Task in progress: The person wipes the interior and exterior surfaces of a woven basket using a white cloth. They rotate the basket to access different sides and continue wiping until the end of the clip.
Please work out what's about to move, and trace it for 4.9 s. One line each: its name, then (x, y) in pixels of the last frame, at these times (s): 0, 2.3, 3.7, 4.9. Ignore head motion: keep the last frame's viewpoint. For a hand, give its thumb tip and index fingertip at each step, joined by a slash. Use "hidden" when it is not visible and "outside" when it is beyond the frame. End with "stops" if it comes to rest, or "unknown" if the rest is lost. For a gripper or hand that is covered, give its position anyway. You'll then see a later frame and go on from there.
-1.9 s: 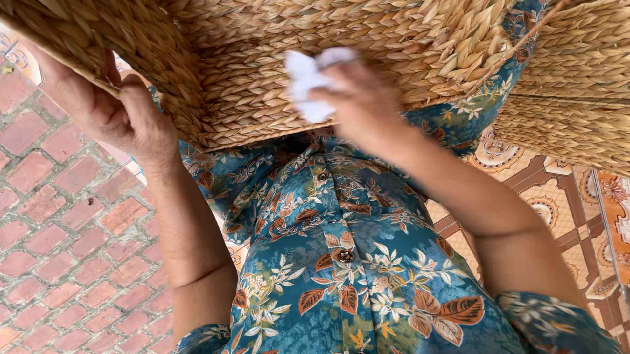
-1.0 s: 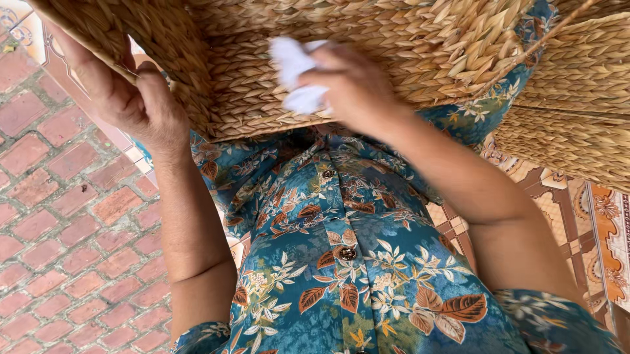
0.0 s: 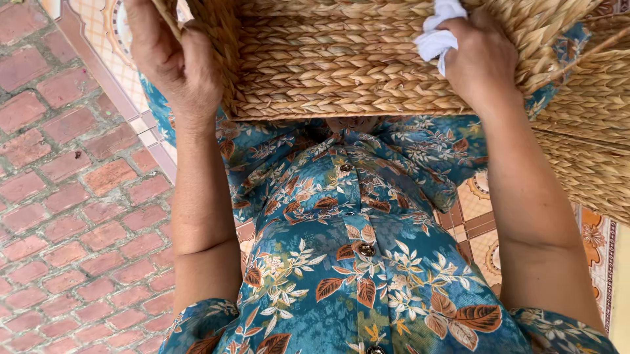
rectangular woven basket: (354, 39) (322, 13) (333, 33) (338, 37)
white cloth: (440, 34) (394, 90) (350, 45) (380, 35)
left hand: (185, 35)/outside outside (229, 33)/outside (231, 31)/outside
right hand: (444, 54)/(433, 33) (395, 126)/(387, 94) (363, 66)/(353, 39) (398, 58)/(375, 32)

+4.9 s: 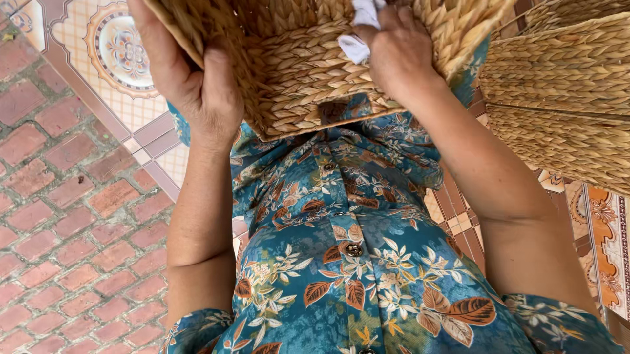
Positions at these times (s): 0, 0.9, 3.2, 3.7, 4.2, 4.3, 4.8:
rectangular woven basket: (315, 39) (316, 39) (286, 21) (313, 21) (332, 28) (326, 36) (336, 32)
white cloth: (361, 31) (339, 36) (430, 10) (354, 77) (361, 78) (356, 76) (267, 55)
left hand: (209, 46)/(158, 3) (213, 44)/outside unknown
right hand: (382, 53)/(357, 29) (356, 55)/(338, 32) (417, 25)/outside (352, 129)/(334, 88) (356, 122)/(351, 86) (355, 118)/(349, 80) (285, 75)/(270, 68)

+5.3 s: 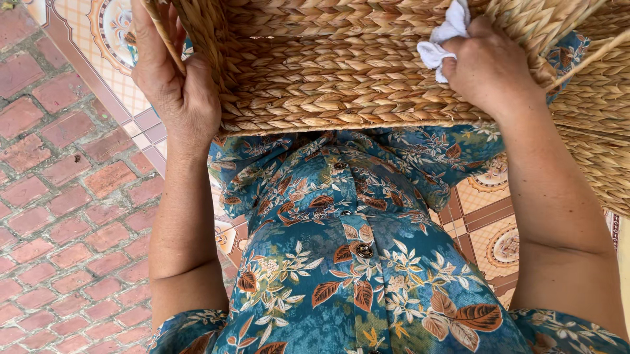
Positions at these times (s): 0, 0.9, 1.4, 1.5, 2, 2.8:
rectangular woven basket: (359, 34) (344, 33) (331, 39) (328, 35) (336, 27) (332, 27)
white cloth: (443, 41) (361, 71) (457, 71) (405, 57) (380, 53) (256, 78)
left hand: (190, 60)/outside (186, 72)/(139, 5) (176, 78)/(122, 15) (173, 77)/(120, 14) (170, 74)/(118, 10) (172, 67)/(118, 13)
right hand: (444, 62)/(442, 44) (371, 105)/(353, 91) (456, 86)/(449, 71) (400, 93)/(393, 69) (370, 85)/(364, 73) (249, 125)/(240, 99)

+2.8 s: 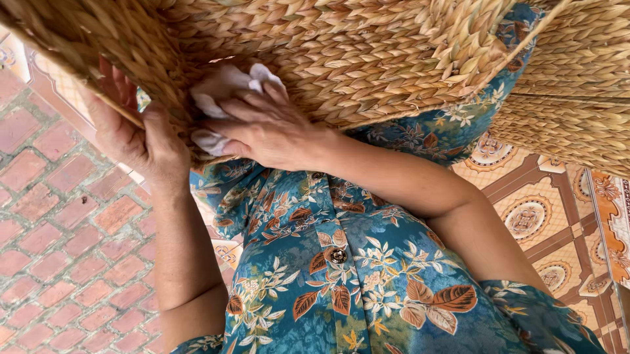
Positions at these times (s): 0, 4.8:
rectangular woven basket: (290, 44) (283, 6)
left hand: (147, 108)/(87, 70) (134, 94)/(63, 30)

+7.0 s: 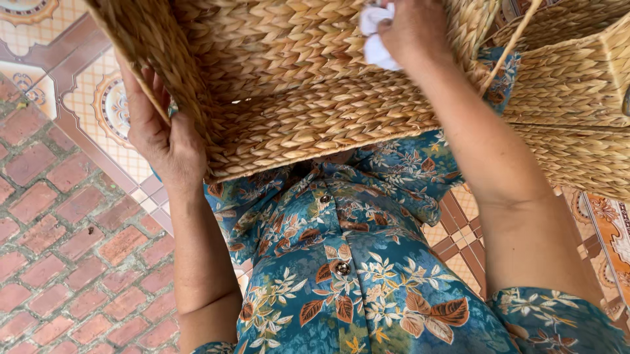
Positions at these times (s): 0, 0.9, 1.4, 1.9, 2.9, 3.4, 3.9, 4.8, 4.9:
rectangular woven basket: (305, 54) (322, 39) (324, 33) (322, 46) (322, 56) (302, 42) (289, 41) (293, 50) (292, 51)
white cloth: (379, 37) (304, 7) (322, 8) (339, 9) (359, 37) (392, 34) (380, 33) (359, 31) (356, 34)
left hand: (176, 113)/(131, 59) (181, 83)/(138, 42) (184, 85)/(140, 41) (186, 94)/(145, 44) (187, 99)/(143, 50) (177, 107)/(131, 52) (172, 119)/(124, 56) (173, 109)/(125, 51) (173, 110)/(124, 52)
right hand: (380, 26)/(384, 7) outside unknown

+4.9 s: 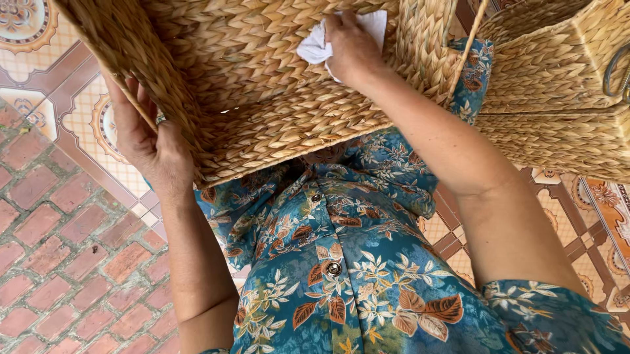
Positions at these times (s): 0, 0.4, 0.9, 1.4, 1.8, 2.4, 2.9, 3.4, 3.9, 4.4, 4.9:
rectangular woven basket: (276, 59) (286, 57) (286, 60) (304, 51) (298, 46) (294, 45) (299, 45) (298, 47) (298, 46) (293, 42) (312, 2)
white cloth: (340, 39) (364, 57) (327, 63) (230, 59) (342, 38) (246, 5) outside (232, 27) (363, 14) (356, 75) (358, 79)
left hand: (164, 123)/(114, 70) (166, 115)/(122, 65) (166, 112)/(121, 68) (175, 117)/(126, 67) (175, 104)/(128, 61) (174, 110)/(126, 60) (175, 111)/(126, 56) (173, 110)/(123, 62) (174, 111)/(127, 60) (170, 109)/(122, 53) (176, 79)/(120, 12)
right hand: (347, 58)/(339, 19) (379, 66)/(369, 34) (311, 93)/(294, 85) (238, 76)/(221, 76) (340, 40)/(332, 30) (250, 8)/outside outside (258, 54)/(223, 50) (382, 21)/(352, 9) (363, 91)/(350, 64) (351, 130)/(338, 88)

